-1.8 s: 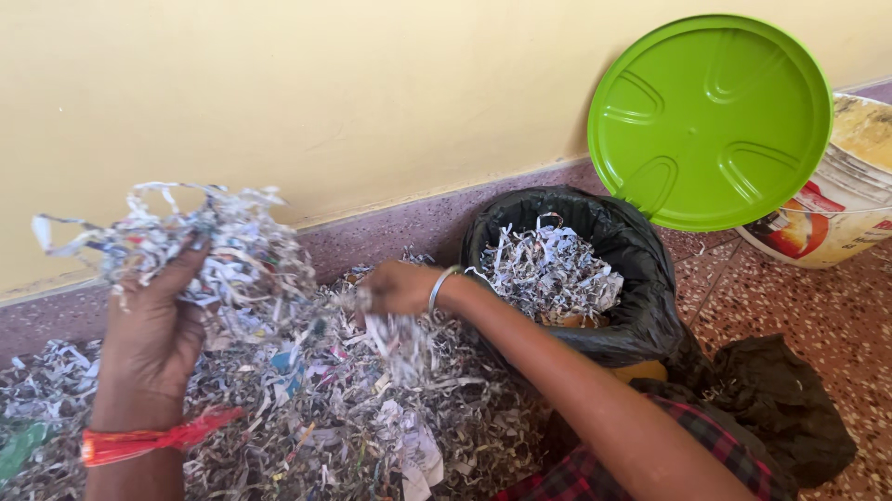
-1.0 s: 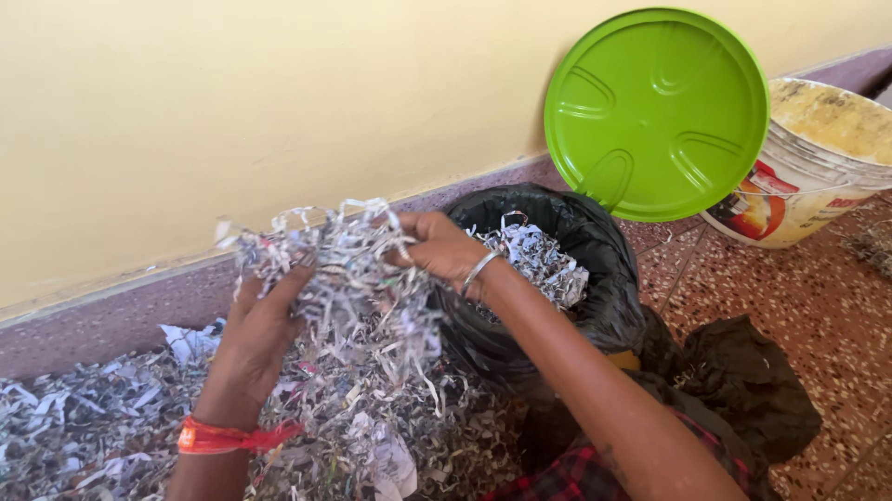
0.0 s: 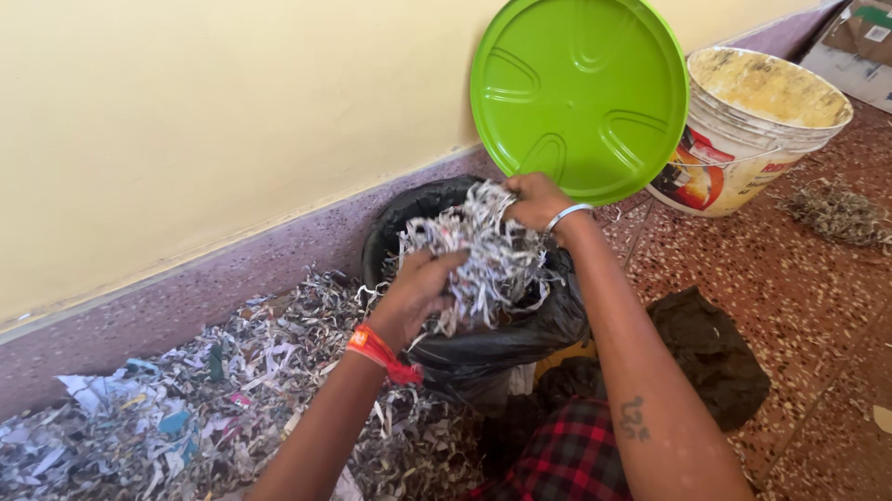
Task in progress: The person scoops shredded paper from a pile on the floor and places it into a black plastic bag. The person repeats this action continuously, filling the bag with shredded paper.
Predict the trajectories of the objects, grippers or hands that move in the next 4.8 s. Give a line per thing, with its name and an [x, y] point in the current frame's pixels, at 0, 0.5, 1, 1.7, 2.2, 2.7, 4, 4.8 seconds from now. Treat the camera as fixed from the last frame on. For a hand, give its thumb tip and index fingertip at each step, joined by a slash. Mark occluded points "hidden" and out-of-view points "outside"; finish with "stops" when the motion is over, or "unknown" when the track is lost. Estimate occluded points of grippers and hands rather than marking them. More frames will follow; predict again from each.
bunch of shredded paper: [477, 257] [465, 276] [448, 270] [435, 274] [446, 262] [445, 262] [450, 273] [469, 261]
left hand: [466, 252]/[457, 256] [441, 267]/[440, 254] [430, 318]/[421, 307] [382, 287]/[381, 246] [373, 328]/[372, 326] [333, 314]/[340, 309] [428, 312]/[424, 290] [306, 339]/[286, 271]
right hand: [515, 216]/[498, 196] [479, 239]/[467, 243] [484, 314]/[477, 264] [474, 270]/[454, 251] [401, 334]/[373, 306] [472, 204]/[459, 196] [488, 337]/[492, 301] [368, 286]/[347, 227]

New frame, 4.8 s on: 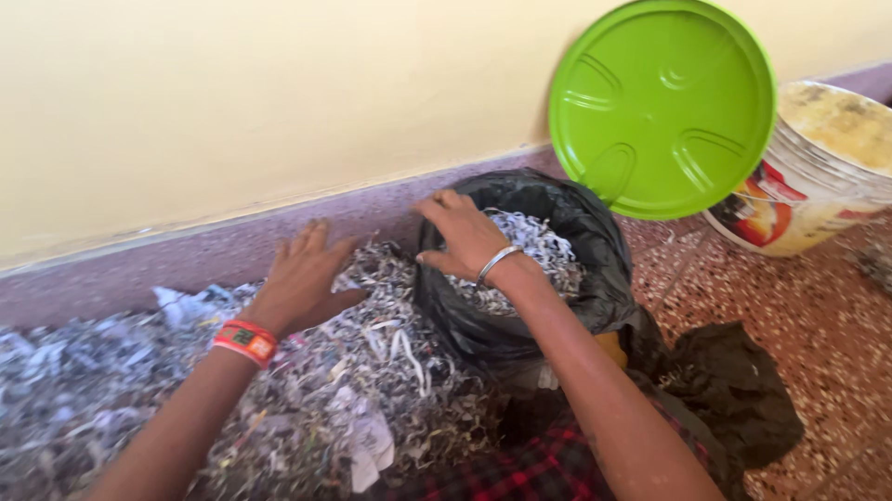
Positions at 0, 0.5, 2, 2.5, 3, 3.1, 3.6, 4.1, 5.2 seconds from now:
bunch of shredded paper: hidden [282, 323] [307, 306] [296, 292] [299, 271] [300, 272] [299, 266] [351, 234] [510, 265]
left hand: [364, 296]/[357, 234] [241, 316]/[193, 231] [284, 326]/[283, 305] [261, 283]/[257, 264] [252, 260]/[254, 246] [249, 258]/[251, 242] [248, 241]/[251, 226] [299, 218]/[300, 200] [503, 220]/[477, 195]
right hand: [425, 260]/[418, 204] [336, 295]/[326, 218] [329, 319]/[346, 275] [352, 289]/[345, 278] [368, 262]/[355, 242] [365, 275]/[347, 253] [348, 337]/[324, 284] [414, 252]/[398, 223] [539, 260]/[545, 236]

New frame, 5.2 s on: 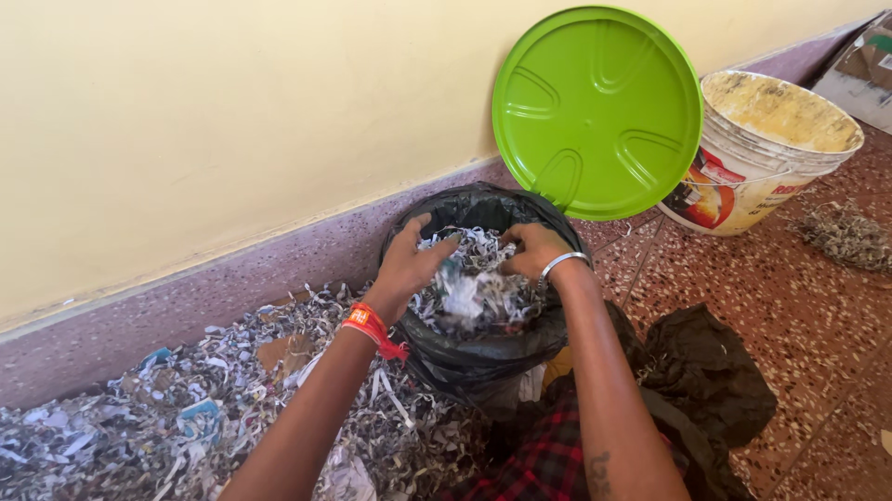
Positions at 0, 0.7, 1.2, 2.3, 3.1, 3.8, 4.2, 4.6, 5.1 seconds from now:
bunch of shredded paper: [474, 278] [462, 282] [451, 279] [478, 276] stops
bunch of shredded paper: [323, 369] [323, 369] [323, 369] [317, 392] [294, 371] [313, 385] [279, 364] [236, 334] [226, 302]
left hand: [458, 236]/[429, 212] [433, 324]/[424, 317] [370, 308]/[361, 268] [309, 428]/[291, 366] [274, 377]/[270, 345] [312, 399]/[304, 374] [275, 359]/[269, 329] [237, 327]/[225, 294] [232, 296]/[224, 263]
right hand: [502, 270]/[504, 244] [501, 305]/[495, 289] [461, 247]/[469, 224] [364, 384]/[332, 364] [349, 362]/[338, 334] [357, 393]/[346, 365] [327, 345]/[332, 334] [300, 305]/[291, 287] [296, 274]/[282, 251]

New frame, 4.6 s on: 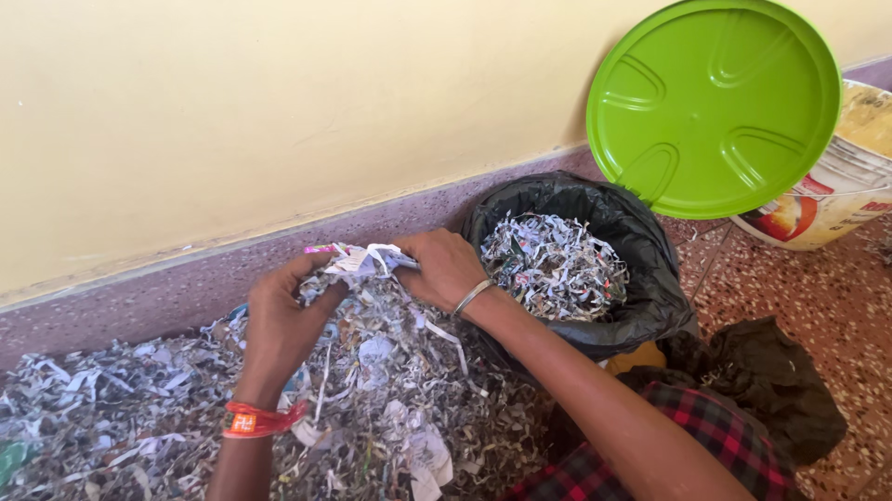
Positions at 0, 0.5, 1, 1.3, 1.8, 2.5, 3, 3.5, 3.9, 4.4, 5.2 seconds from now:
bunch of shredded paper: [362, 289] [372, 256] [445, 209] [528, 170] [579, 235] [537, 265] [513, 271] [510, 271] [513, 271] [531, 245] [560, 240]
left hand: [344, 286]/[335, 254] [351, 254]/[346, 223] [414, 192]/[412, 170] [505, 150]/[507, 130] [567, 211]/[566, 188] [527, 229]/[514, 198] [472, 312]/[457, 241] [447, 299]/[440, 292] [446, 272]/[448, 267] [494, 313]/[470, 254] [532, 212]/[538, 203]
right hand: [397, 273]/[389, 255] [406, 242]/[394, 219] [468, 196]/[470, 188] [554, 170]/[563, 167] [608, 209]/[611, 198] [545, 263]/[536, 228] [526, 317]/[498, 280] [529, 301]/[502, 272] [492, 300]/[454, 230] [491, 223]/[484, 213] [572, 230]/[569, 216]

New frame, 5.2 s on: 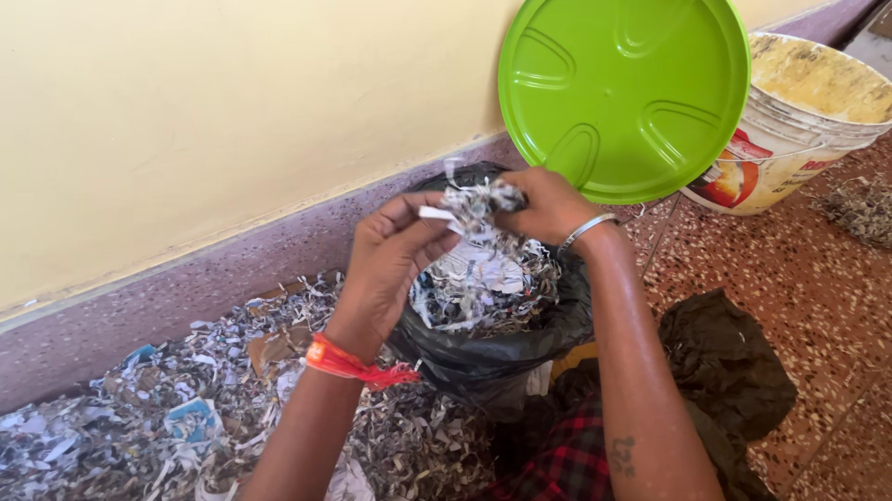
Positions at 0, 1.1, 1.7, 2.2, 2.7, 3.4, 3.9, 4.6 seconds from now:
bunch of shredded paper: [477, 244] [479, 264] [465, 268] [481, 275] [489, 271] [503, 261] [499, 258] [487, 275]
left hand: [437, 216]/[445, 204] [437, 290]/[431, 282] [424, 289]/[418, 286] [435, 310]/[429, 305] [460, 297]/[444, 291] [433, 258]/[432, 229] [436, 263]/[439, 237] [435, 269]/[439, 247]
right hand: [497, 226]/[494, 209] [466, 328]/[459, 312] [471, 304]/[443, 260] [483, 302]/[455, 260] [482, 314]/[474, 285] [475, 323]/[466, 312] [475, 318]/[465, 304] [512, 315]/[489, 272]

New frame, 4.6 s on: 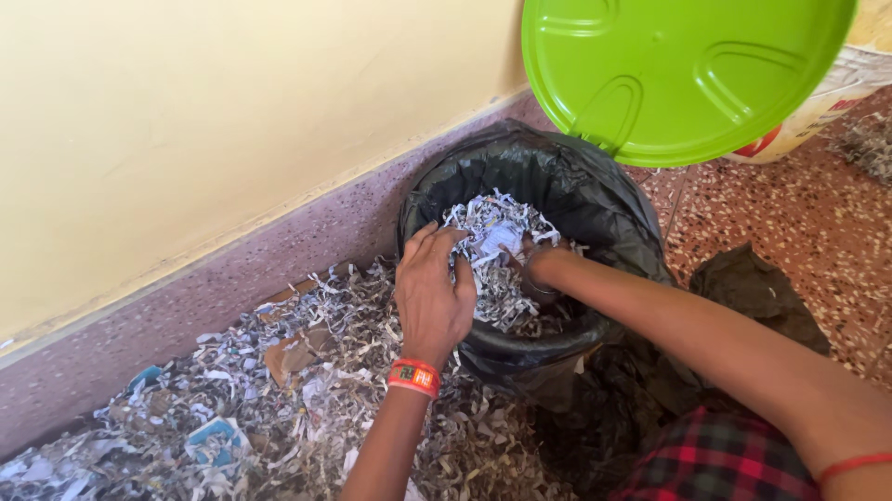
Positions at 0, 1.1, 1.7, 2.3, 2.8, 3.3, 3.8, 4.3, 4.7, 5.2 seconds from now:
bunch of shredded paper: hidden [308, 400] [308, 400] [308, 400] [314, 392] [278, 389] [283, 379] [280, 374] [247, 360] [318, 392]
left hand: [460, 259]/[462, 234] [134, 415]/[32, 361] [234, 422]/[179, 376] [276, 406]/[236, 362] [262, 415]/[267, 398] [264, 404]/[243, 367] [295, 414]/[272, 379] [276, 401]/[273, 380] [264, 369]/[249, 351] [289, 416]/[291, 351]
right hand: [531, 293]/[500, 249] [279, 307]/[293, 264] [345, 341]/[352, 288] [346, 338]/[337, 299] [359, 342]/[350, 320] [323, 351]/[316, 312] [333, 373]/[320, 340] [328, 366]/[316, 341] [310, 332]/[292, 307] [383, 370]/[360, 325]

